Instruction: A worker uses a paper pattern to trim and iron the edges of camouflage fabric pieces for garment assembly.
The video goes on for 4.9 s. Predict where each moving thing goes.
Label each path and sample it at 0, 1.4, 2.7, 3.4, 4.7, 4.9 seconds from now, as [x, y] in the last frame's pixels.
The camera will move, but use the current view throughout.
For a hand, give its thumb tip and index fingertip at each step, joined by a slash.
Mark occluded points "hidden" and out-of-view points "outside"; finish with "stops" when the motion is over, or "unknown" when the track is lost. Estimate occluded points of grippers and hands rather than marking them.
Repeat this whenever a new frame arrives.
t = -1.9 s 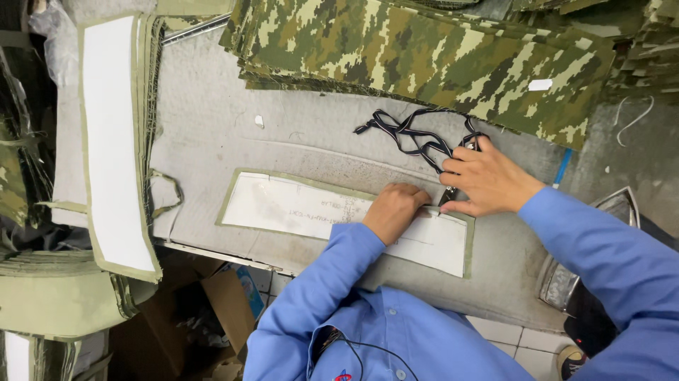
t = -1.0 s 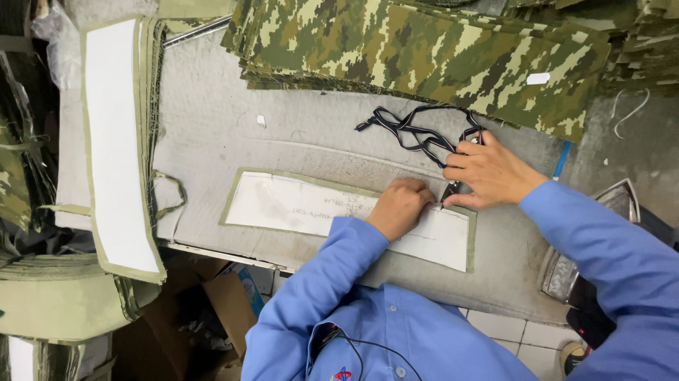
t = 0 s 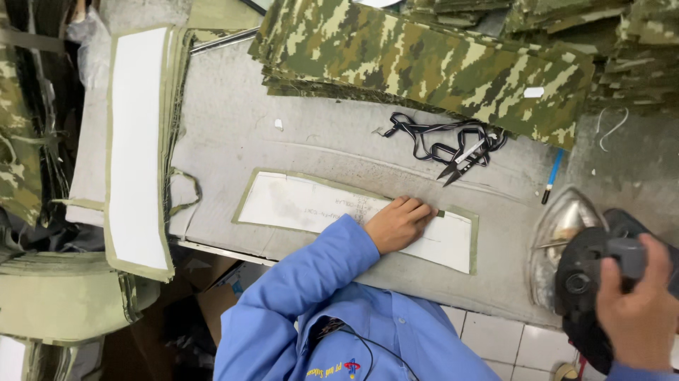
steam iron: hidden [337, 202] hidden [603, 267] stops
white paper pattern: [353, 214] [353, 214] [353, 214] [380, 167] stops
camouflage fabric piece with white interfacing: [353, 216] [353, 216] [353, 216] [353, 216] [433, 64] [432, 66]
left hand: [425, 222]/[435, 209] [264, 186]/[270, 182] [259, 200]/[255, 194] [249, 193]/[230, 180] [344, 7]/outside [223, 58]/[199, 47]

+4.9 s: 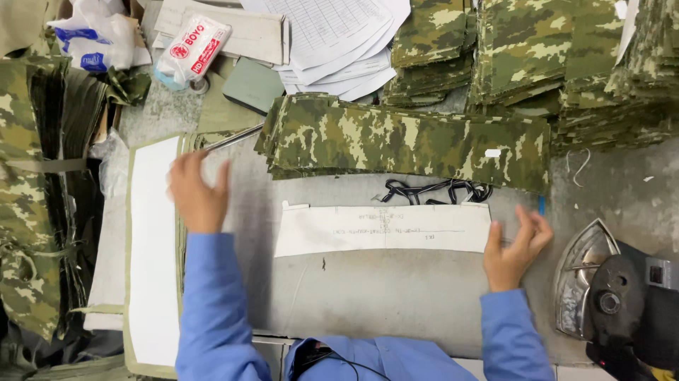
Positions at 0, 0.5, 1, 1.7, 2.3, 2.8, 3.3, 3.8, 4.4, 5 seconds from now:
white paper pattern: [384, 228] [384, 228] [384, 228] [384, 228] [384, 228] [384, 228] [384, 228] [384, 228] [386, 232] [378, 284]
camouflage fabric piece with white interfacing: [153, 252] [153, 234] outside [391, 326] [434, 283] [427, 280] [419, 267] [384, 300] [375, 288] [375, 288]
left hand: [235, 163]/[213, 156] [169, 286]/[124, 305] outside/[370, 366] [364, 300]/[377, 285] [416, 277]/[423, 270] [419, 266]/[425, 261] [388, 265]/[387, 260] [293, 286]/[314, 274] [285, 249]/[266, 236] [271, 283]/[267, 279]
right hand: [499, 222]/[520, 207] [470, 249]/[477, 242] outside/[423, 337] [376, 369]/[389, 314] [427, 278]/[433, 267] [430, 262]/[428, 258] [403, 276]/[407, 272] [466, 292]/[495, 277] [485, 265]/[507, 242] [488, 300]/[490, 288]

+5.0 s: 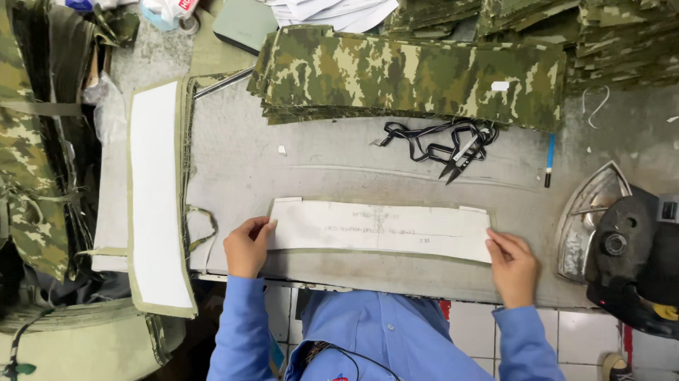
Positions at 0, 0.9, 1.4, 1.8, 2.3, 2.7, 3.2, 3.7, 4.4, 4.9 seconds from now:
black thread snips with lanyard: [462, 160] [457, 161] [331, 172] [292, 176] [294, 175] [330, 175] [466, 184] [461, 186] [464, 158] [464, 158]
steam iron: [617, 239] [617, 239] [617, 239] [617, 239] [617, 239] [617, 239] [617, 239] [617, 239] [617, 239] [481, 237]
white paper pattern: [380, 228] [384, 230] [360, 225] stops
left hand: [271, 224]/[267, 220] [275, 227]/[272, 224] [271, 223]/[272, 220] [286, 225]/[289, 212] [288, 224]/[292, 209] [304, 224]/[294, 210] [410, 217]/[398, 189] [441, 206]/[439, 207] [440, 220]/[445, 212] [398, 215]/[395, 212]
right hand: [492, 241]/[494, 228] [473, 160]/[456, 150] [335, 182]/[342, 167] [294, 193]/[303, 168] [295, 193]/[301, 168] [330, 195]/[336, 169] [461, 202]/[468, 176] [457, 202]/[458, 176] [650, 215]/[673, 192] [474, 238]/[462, 210]

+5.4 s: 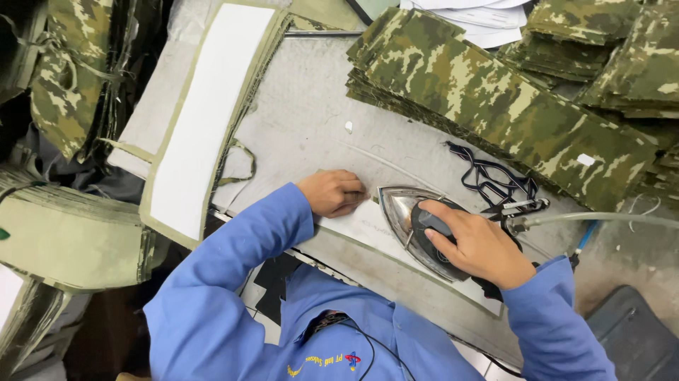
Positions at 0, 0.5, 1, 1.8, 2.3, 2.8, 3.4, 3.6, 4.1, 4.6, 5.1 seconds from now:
steam iron: [433, 231] [384, 204] [470, 257] [615, 342] stops
white paper pattern: [377, 231] [377, 231] [377, 231] [377, 231] [425, 224] [454, 175] stops
camouflage fabric piece with white interfacing: [377, 234] [377, 234] [377, 234] [377, 234] [377, 234] [436, 248] [532, 131] [530, 115] stops
camouflage fabric piece with white interfacing: [208, 119] [208, 119] [208, 119] [208, 119] [208, 119] [208, 119] [208, 119] [208, 119] [208, 119] [217, 104] [409, 320]
left hand: [359, 204]/[367, 198] [327, 192]/[329, 181] [345, 202]/[350, 184] [324, 196]/[315, 188] [302, 188]/[297, 175] [353, 208]/[344, 163] [488, 75]/[473, 68] [492, 44]/[478, 34] [238, 99]/[209, 88] [211, 143]/[171, 139] [393, 295]/[391, 279]
right hand: [431, 233]/[423, 206] [368, 200]/[358, 176] [473, 262]/[468, 236] [632, 324]/outside [531, 249]/[548, 259] [382, 235]/[393, 208] [616, 204]/[674, 199] [617, 175]/[619, 163] [562, 187]/[570, 183] [446, 225]/[447, 224] [463, 332]/[468, 314]

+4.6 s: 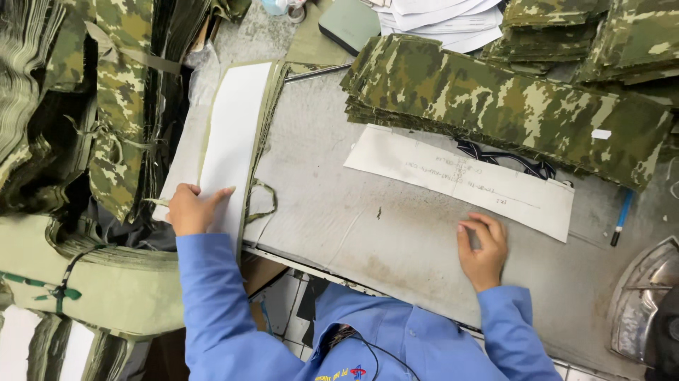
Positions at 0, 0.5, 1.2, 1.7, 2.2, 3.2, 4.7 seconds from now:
white paper pattern: [458, 177] [458, 177] [458, 177] [458, 177] [458, 177] [458, 177] [430, 244]
camouflage fabric piece with white interfacing: [231, 153] [435, 324] [490, 251] [501, 245] [493, 251] [438, 247] [420, 240]
left hand: [230, 188]/[197, 190] [411, 299]/[407, 285] [483, 231]/[476, 217] [497, 233]/[499, 230] [492, 234]/[496, 231] [350, 191]/[371, 196] [323, 218]/[320, 213]
right hand: [460, 225]/[461, 224] [493, 329]/[497, 311] [492, 256]/[512, 238] [497, 230]/[506, 221] [513, 228]/[511, 229] [537, 275]/[569, 270] [538, 285]/[538, 272]

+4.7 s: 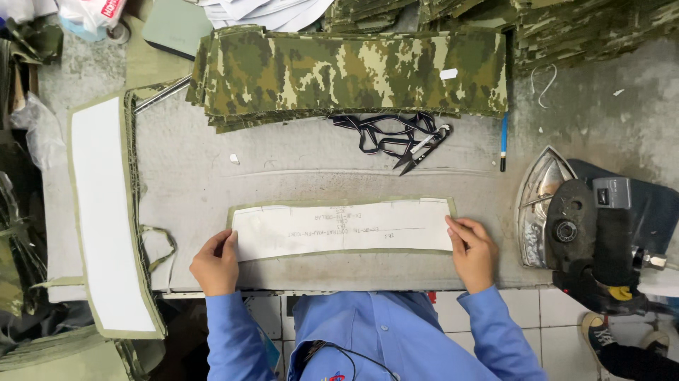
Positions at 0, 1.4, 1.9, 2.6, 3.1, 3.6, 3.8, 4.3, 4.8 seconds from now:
black thread snips with lanyard: [423, 149] [261, 185] [266, 182] [419, 177] [419, 177] [423, 145] stops
steam iron: [574, 228] [574, 228] [574, 228] [574, 228] [574, 228] [559, 227] [554, 227] [434, 208] [370, 200]
white paper pattern: [343, 226] [329, 224] stops
left hand: [233, 236]/[229, 233] [230, 232]/[230, 228] [230, 233]/[231, 229] [390, 201]/[387, 190] [399, 196]/[405, 196] [404, 205]/[408, 200] [402, 207]/[408, 200] [333, 211]/[336, 204] [252, 218]/[259, 210]
right hand: [452, 230]/[447, 218] [252, 198]/[257, 172] [260, 197]/[264, 171] [415, 193]/[418, 165] [416, 191]/[416, 165] unknown

